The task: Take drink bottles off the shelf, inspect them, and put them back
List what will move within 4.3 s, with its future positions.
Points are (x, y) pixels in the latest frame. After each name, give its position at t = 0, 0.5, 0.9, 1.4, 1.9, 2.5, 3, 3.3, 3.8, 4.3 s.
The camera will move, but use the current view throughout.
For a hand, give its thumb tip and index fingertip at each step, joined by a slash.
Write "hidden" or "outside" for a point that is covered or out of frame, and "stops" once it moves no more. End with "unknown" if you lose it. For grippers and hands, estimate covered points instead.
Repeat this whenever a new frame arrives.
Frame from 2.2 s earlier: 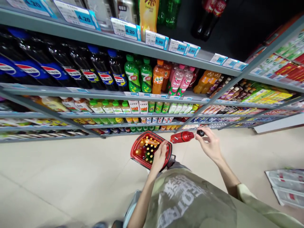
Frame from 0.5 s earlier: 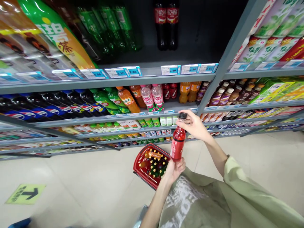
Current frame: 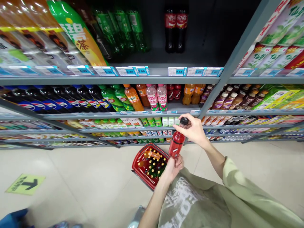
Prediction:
red Sting drink bottle with black cap: (178, 140) (182, 134) (182, 136) (183, 118) (178, 105) (172, 98) (170, 97) stops
left hand: (181, 153)/(178, 161) (180, 150)/(177, 142) (180, 150)/(178, 141) (181, 159)/(183, 154) (173, 168)/(175, 166) (168, 167)/(170, 165) (168, 165)/(170, 163) stops
right hand: (173, 126)/(178, 121) (176, 116)/(183, 115) (178, 123)/(183, 118) (185, 112)/(191, 106) (178, 97)/(184, 93) (171, 91)/(177, 86) (168, 89)/(173, 87) (166, 84)/(172, 81) (169, 92)/(174, 88) unknown

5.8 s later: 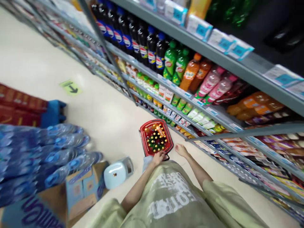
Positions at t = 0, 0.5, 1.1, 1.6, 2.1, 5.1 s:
red Sting drink bottle with black cap: hidden hidden hidden (155, 143) (156, 142) outside
left hand: (164, 155)/(165, 155) (143, 159)/(142, 162) (144, 169)/(144, 166) (145, 166)/(145, 161) (146, 170)/(146, 164) unknown
right hand: (175, 145)/(176, 146) (173, 161)/(174, 162) (154, 140)/(156, 139) (155, 146)/(157, 144) (156, 146)/(156, 145) outside/(249, 221)

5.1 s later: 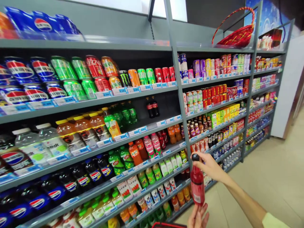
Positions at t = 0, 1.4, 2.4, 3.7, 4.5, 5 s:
red Sting drink bottle with black cap: (197, 181) (197, 169) (197, 166) (194, 163) (198, 164) (200, 166)
right hand: (192, 162)/(191, 160) (198, 139)/(186, 131) (187, 138)/(185, 128) (194, 138)/(190, 133) (191, 139)/(194, 138) (188, 130)/(191, 135)

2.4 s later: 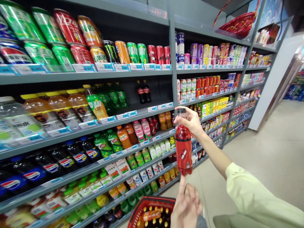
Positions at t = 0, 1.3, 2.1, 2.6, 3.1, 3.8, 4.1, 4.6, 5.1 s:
left hand: (184, 199)/(184, 176) (176, 197)/(174, 174) (180, 196)/(177, 172) (184, 196)/(182, 171) (184, 196)/(184, 172) (177, 198)/(177, 173) (177, 199)/(177, 174) (179, 198)/(178, 174) (185, 190)/(182, 172)
right hand: (176, 118)/(175, 110) (183, 118)/(179, 116) (179, 119)/(183, 120) (178, 112)/(181, 117) (175, 114)/(181, 124) (176, 119)/(174, 115) (178, 118)/(172, 111) (181, 117)/(170, 111) (182, 124)/(175, 115)

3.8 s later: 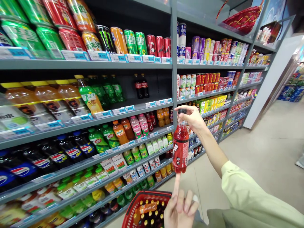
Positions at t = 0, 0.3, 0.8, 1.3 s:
left hand: (176, 195)/(175, 170) (176, 196)/(176, 170) (178, 195)/(177, 171) (184, 186)/(180, 168)
right hand: (177, 115)/(175, 111) (179, 114)/(173, 106) (182, 113)/(171, 106) (184, 120)/(176, 111)

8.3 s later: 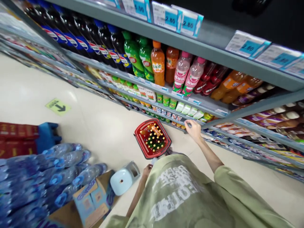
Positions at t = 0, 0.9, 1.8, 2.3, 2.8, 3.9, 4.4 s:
right hand: (186, 122)/(185, 122) (177, 153)/(176, 153) (157, 140)/(159, 139) (155, 133)/(159, 129) (155, 133)/(158, 130) unknown

